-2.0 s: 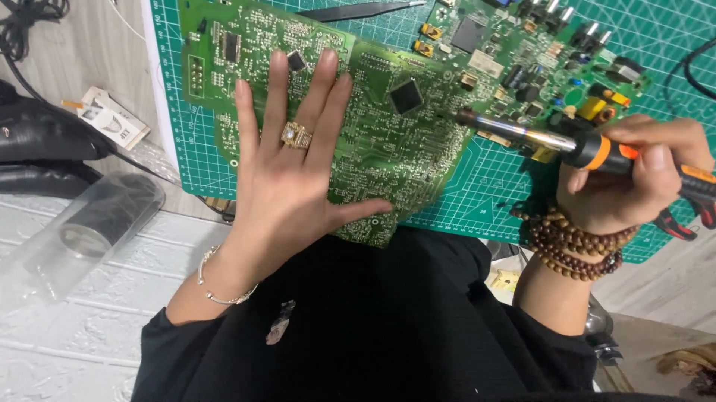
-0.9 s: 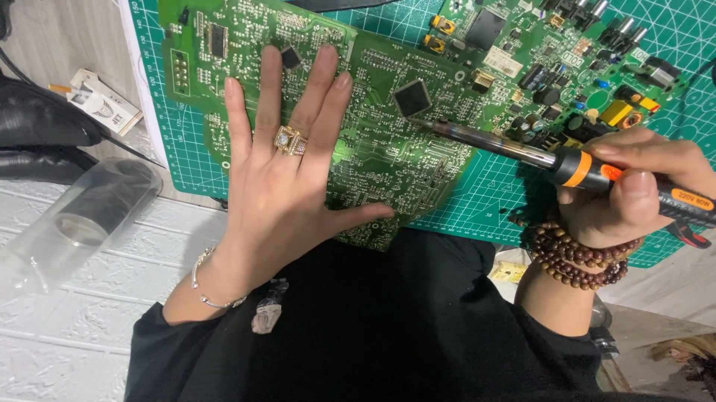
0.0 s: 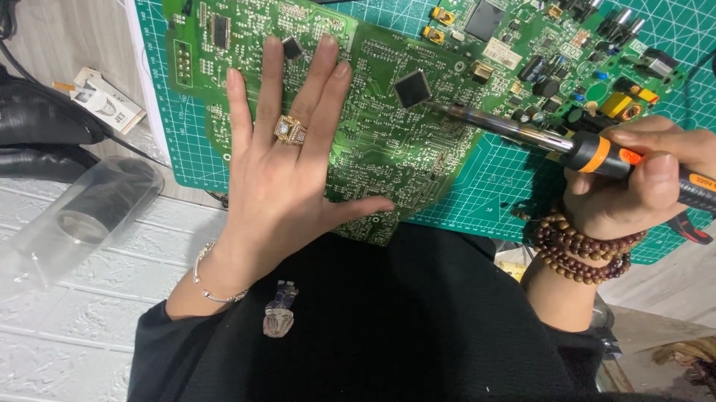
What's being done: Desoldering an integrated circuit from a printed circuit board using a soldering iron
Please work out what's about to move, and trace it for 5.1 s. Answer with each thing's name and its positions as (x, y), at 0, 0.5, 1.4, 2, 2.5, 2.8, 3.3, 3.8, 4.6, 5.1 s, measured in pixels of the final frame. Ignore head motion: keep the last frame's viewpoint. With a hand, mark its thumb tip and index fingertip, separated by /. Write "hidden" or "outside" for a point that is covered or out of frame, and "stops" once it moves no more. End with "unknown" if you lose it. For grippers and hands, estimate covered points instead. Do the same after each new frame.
black and orange soldering iron: (599, 155) (602, 154) (636, 158) (609, 159) (626, 144) (677, 117) (713, 138) (708, 122) (685, 119) (687, 120)
large green circuit board with square black chip: (338, 115) (336, 115) (333, 114) (322, 111) (311, 105) (303, 106) stops
left hand: (395, 205)/(345, 67) (393, 204)/(342, 66) (369, 205)/(343, 64) (365, 216)/(354, 79) (361, 209)/(340, 77) (385, 62)/(411, 3) outside outside outside outside
right hand: (661, 158)/(630, 138) (662, 162)/(632, 142) (705, 171)/(669, 160) (682, 170)/(639, 151) (697, 162)/(660, 140) outside/(712, 120) outside outside outside/(712, 115) outside

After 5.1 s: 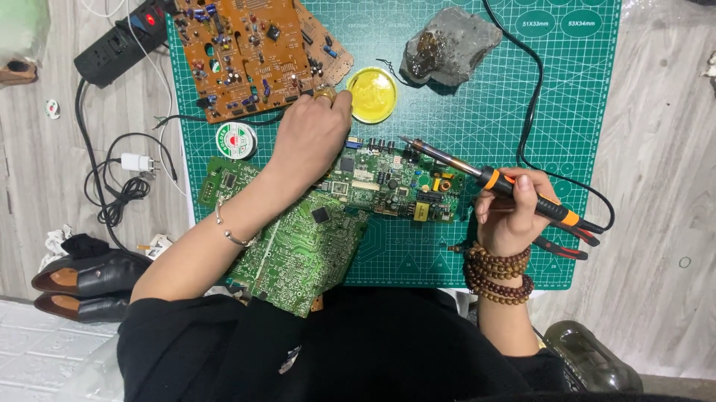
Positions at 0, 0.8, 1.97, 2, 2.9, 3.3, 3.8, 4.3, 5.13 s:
black and orange soldering iron: (492, 180) (490, 179) (441, 216) (439, 216) (422, 215) (421, 214) (423, 213) (419, 212) (416, 208)
thin flux applicator stick: (352, 85) (347, 79) (324, 200) (323, 201) (325, 197) (322, 192) (308, 199) (293, 206) (301, 203)
left hand: (339, 109)/(340, 103) (343, 100)/(345, 94) (293, 196)/(304, 185) (296, 193)/(304, 184) (301, 182)/(299, 179) (295, 180)/(295, 176) (260, 180)/(258, 178) (269, 203)/(269, 201) (276, 203)/(278, 200)
right hand: (528, 176)/(508, 173) (525, 174)/(505, 172) (468, 206)/(456, 206) (466, 206)/(454, 207) (445, 208)/(438, 202) (444, 208)/(436, 202) (447, 204)/(438, 199) (440, 204)/(435, 201) (437, 197)/(432, 198)

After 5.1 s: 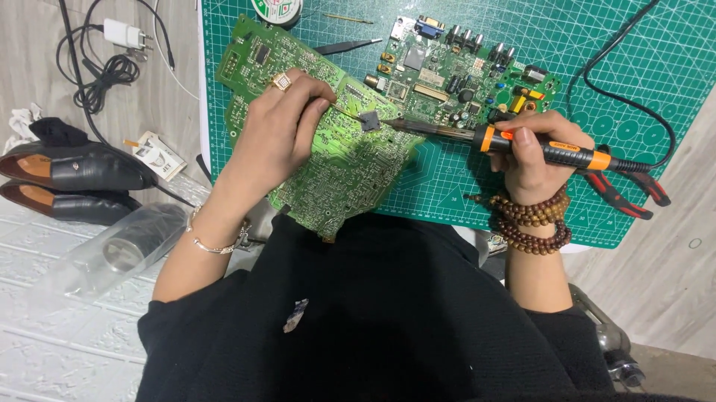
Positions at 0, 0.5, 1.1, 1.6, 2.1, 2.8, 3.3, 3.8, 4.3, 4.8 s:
black and orange soldering iron: (487, 138) (500, 136) (584, 127) (588, 120) (590, 119) (587, 118) (587, 118) (552, 146) (482, 144) (474, 142)
thin flux applicator stick: (342, 113) (351, 74) outside outside outside outside (461, 0) (403, 55) (347, 107) (348, 107)
round yellow flux tin: outside outside outside outside outside outside (481, 2) (460, 14) stops
left hand: (324, 102)/(328, 98) (341, 65)/(341, 63) outside outside outside outside outside (367, 71)/(362, 66) (338, 87)/(340, 85) (338, 84)/(339, 79)
right hand: (521, 126)/(508, 129) (539, 125)/(522, 127) (637, 130)/(607, 131) (643, 121)/(610, 123) (646, 121)/(615, 125) (640, 119)/(611, 121) (640, 119)/(610, 122) (598, 142)/(577, 143) (519, 135)/(503, 134) (510, 131)/(495, 131)

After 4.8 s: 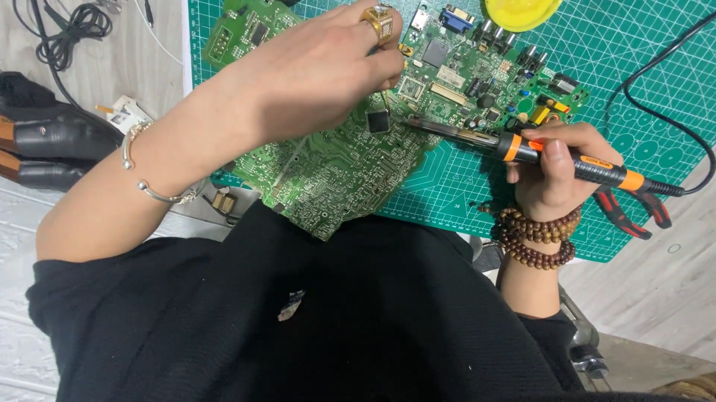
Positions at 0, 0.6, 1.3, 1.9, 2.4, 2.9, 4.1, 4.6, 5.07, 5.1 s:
black and orange soldering iron: (512, 148) (509, 145) (474, 189) (592, 161) (589, 228) (476, 185) (462, 187) stops
thin flux applicator stick: (386, 104) (385, 100) (361, 138) (366, 134) (363, 138) (368, 137) stops
left hand: (377, 77)/(378, 70) (368, 69)/(377, 68) (344, 140)/(343, 133) (350, 142)/(343, 139) (349, 143)/(341, 141) (354, 146)/(347, 141) stops
right hand: (556, 142)/(536, 138) (553, 141)/(534, 136) (476, 202)/(495, 179) (626, 186)/(612, 158) (620, 263)/(612, 214) (490, 207)/(496, 186) (473, 208)/(480, 189) (474, 213)/(481, 194) stops

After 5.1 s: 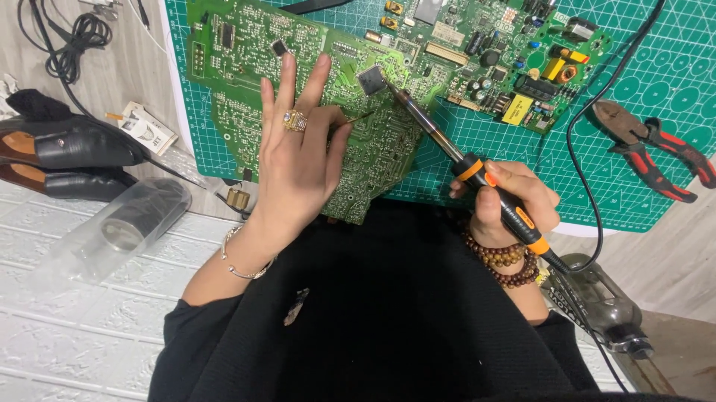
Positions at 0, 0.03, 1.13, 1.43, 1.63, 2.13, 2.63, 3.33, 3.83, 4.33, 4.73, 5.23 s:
right hand: (485, 195)/(491, 172) (484, 194)/(490, 171) (487, 194)/(493, 178) (481, 185)/(483, 168) (480, 182)/(484, 165) (483, 184)/(487, 169) (486, 190)/(489, 178) (483, 180)/(484, 167) (479, 178)/(483, 165) (486, 190)/(489, 176) (483, 184)/(485, 170) (491, 186)/(491, 171)

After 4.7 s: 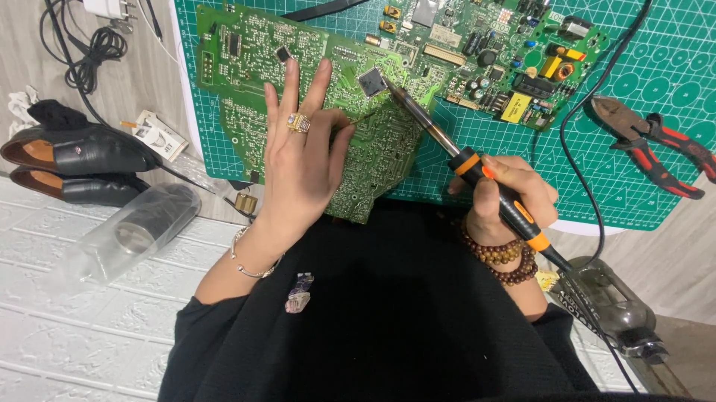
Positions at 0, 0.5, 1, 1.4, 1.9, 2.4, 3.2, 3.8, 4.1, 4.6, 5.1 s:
black and orange soldering iron: (467, 164) (472, 167) (470, 163) (469, 161) (472, 168) (474, 173) (475, 168) (483, 164) (481, 163) (476, 165) (470, 166)
right hand: (484, 181)/(486, 168) (491, 184)/(492, 169) (489, 180)/(491, 166) (489, 180)/(488, 166) (490, 187)/(492, 171) (492, 189)/(494, 176) (493, 185)/(495, 172) (510, 180)/(505, 167) (507, 179)/(504, 165) (494, 177)/(496, 165) (484, 181)/(489, 164)

